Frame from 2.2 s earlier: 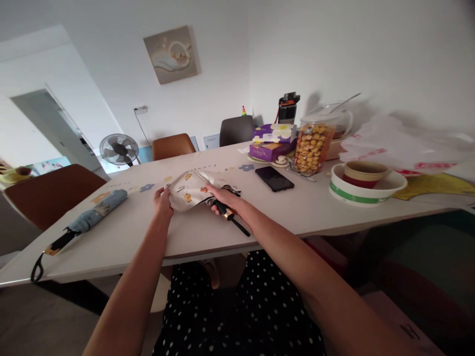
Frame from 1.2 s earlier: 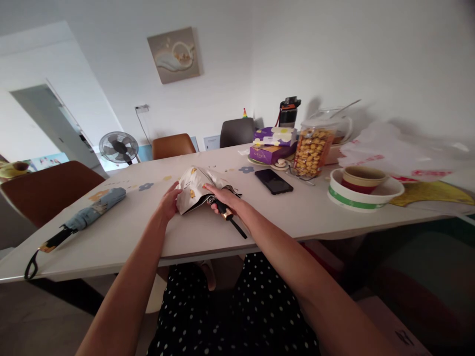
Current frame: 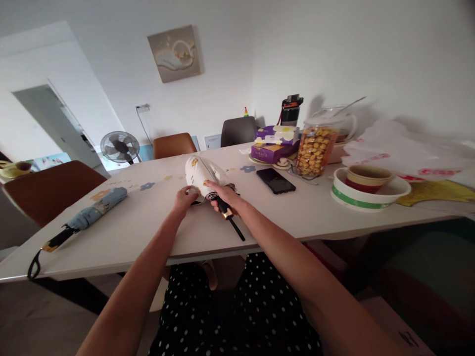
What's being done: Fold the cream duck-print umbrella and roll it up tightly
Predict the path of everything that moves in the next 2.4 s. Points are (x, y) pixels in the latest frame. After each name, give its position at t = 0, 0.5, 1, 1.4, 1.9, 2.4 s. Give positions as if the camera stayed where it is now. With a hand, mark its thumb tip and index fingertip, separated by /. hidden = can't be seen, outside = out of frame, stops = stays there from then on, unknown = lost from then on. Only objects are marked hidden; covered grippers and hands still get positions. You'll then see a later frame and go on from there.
left hand: (195, 195)/(194, 188) (210, 172)/(207, 172) (200, 177)/(205, 175) (196, 177)/(202, 175) stops
right hand: (206, 181)/(207, 194) (206, 179)/(209, 197) (199, 191)/(205, 202) (196, 192)/(203, 203) (196, 194)/(202, 202) (194, 197)/(200, 200)

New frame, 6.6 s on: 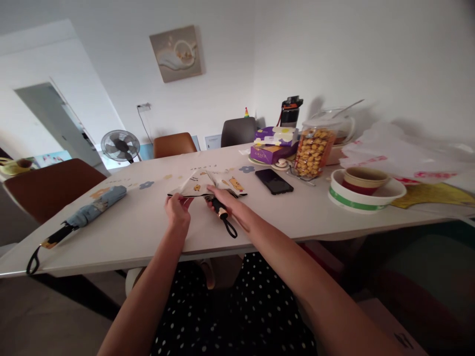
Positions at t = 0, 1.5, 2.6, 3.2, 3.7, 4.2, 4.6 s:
left hand: (183, 198)/(178, 195) (175, 198)/(170, 193) (197, 180)/(197, 181) (197, 178)/(194, 180) (196, 177)/(194, 181) (190, 181)/(193, 188) (184, 183)/(185, 187)

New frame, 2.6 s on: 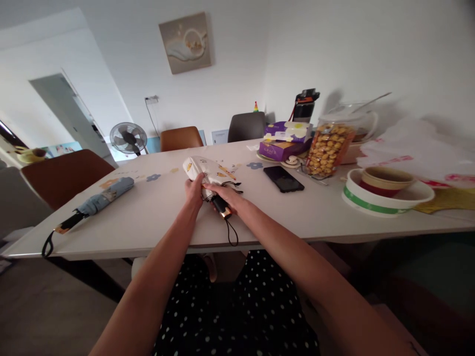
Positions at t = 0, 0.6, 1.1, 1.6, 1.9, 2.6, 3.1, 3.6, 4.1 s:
left hand: (204, 174)/(204, 176) (204, 173)/(201, 175) (203, 171)/(201, 176) (197, 176)/(199, 183) (191, 177)/(191, 181) (197, 179)/(198, 173) (216, 171)/(217, 173) (197, 167)/(215, 169) (196, 167)/(213, 168)
right hand: (204, 183)/(208, 191) (204, 183)/(207, 189) (207, 185)/(210, 191) (211, 173)/(211, 183) (215, 171)/(216, 181) (213, 180)/(216, 187) (212, 180)/(212, 192) (209, 178)/(208, 190) (206, 181)/(203, 195)

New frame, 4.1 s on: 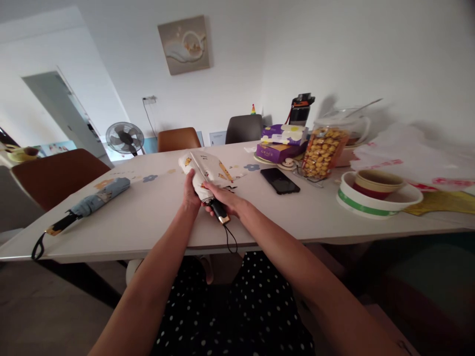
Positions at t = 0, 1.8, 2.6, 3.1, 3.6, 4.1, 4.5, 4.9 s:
cream duck-print folding umbrella: (203, 181) (212, 184) (211, 185) (213, 184) (210, 183) (208, 181) (212, 179) (212, 181)
left hand: (193, 168)/(210, 169) (230, 187)/(236, 185) (224, 170)/(226, 172) (224, 173)/(240, 156) (195, 182)/(183, 161) (190, 183)/(184, 166) (175, 184)/(173, 179) (174, 195)/(178, 188)

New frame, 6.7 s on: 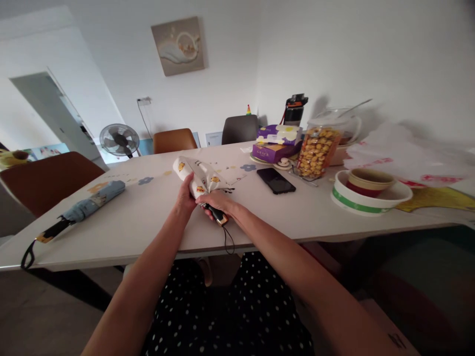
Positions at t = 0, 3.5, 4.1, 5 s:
cream duck-print folding umbrella: (199, 185) (212, 180) (212, 180) (203, 184)
left hand: (195, 173)/(202, 173) (214, 157)/(216, 154) (186, 175)/(188, 166) (178, 183)/(180, 186)
right hand: (197, 200)/(201, 204) (204, 189)/(203, 195) (203, 188)/(208, 192) (201, 185)/(207, 196)

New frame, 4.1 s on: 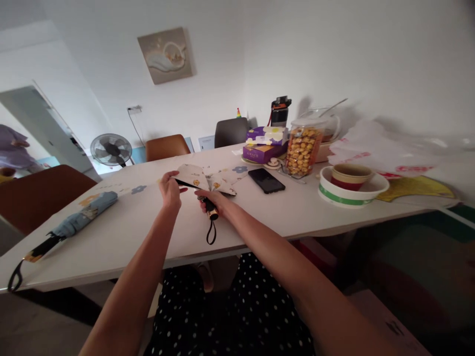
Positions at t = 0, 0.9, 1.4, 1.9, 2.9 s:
cream duck-print folding umbrella: (204, 184) (195, 188) (196, 189) (199, 187) (192, 186)
left hand: (177, 181)/(179, 171) (171, 190)/(173, 192) (174, 194)/(172, 191) (202, 183)/(199, 184) (193, 183)/(194, 184)
right hand: (195, 193)/(200, 196) (193, 190)/(200, 200) (194, 189)/(201, 198) (190, 195)/(197, 203) (185, 197)/(190, 200)

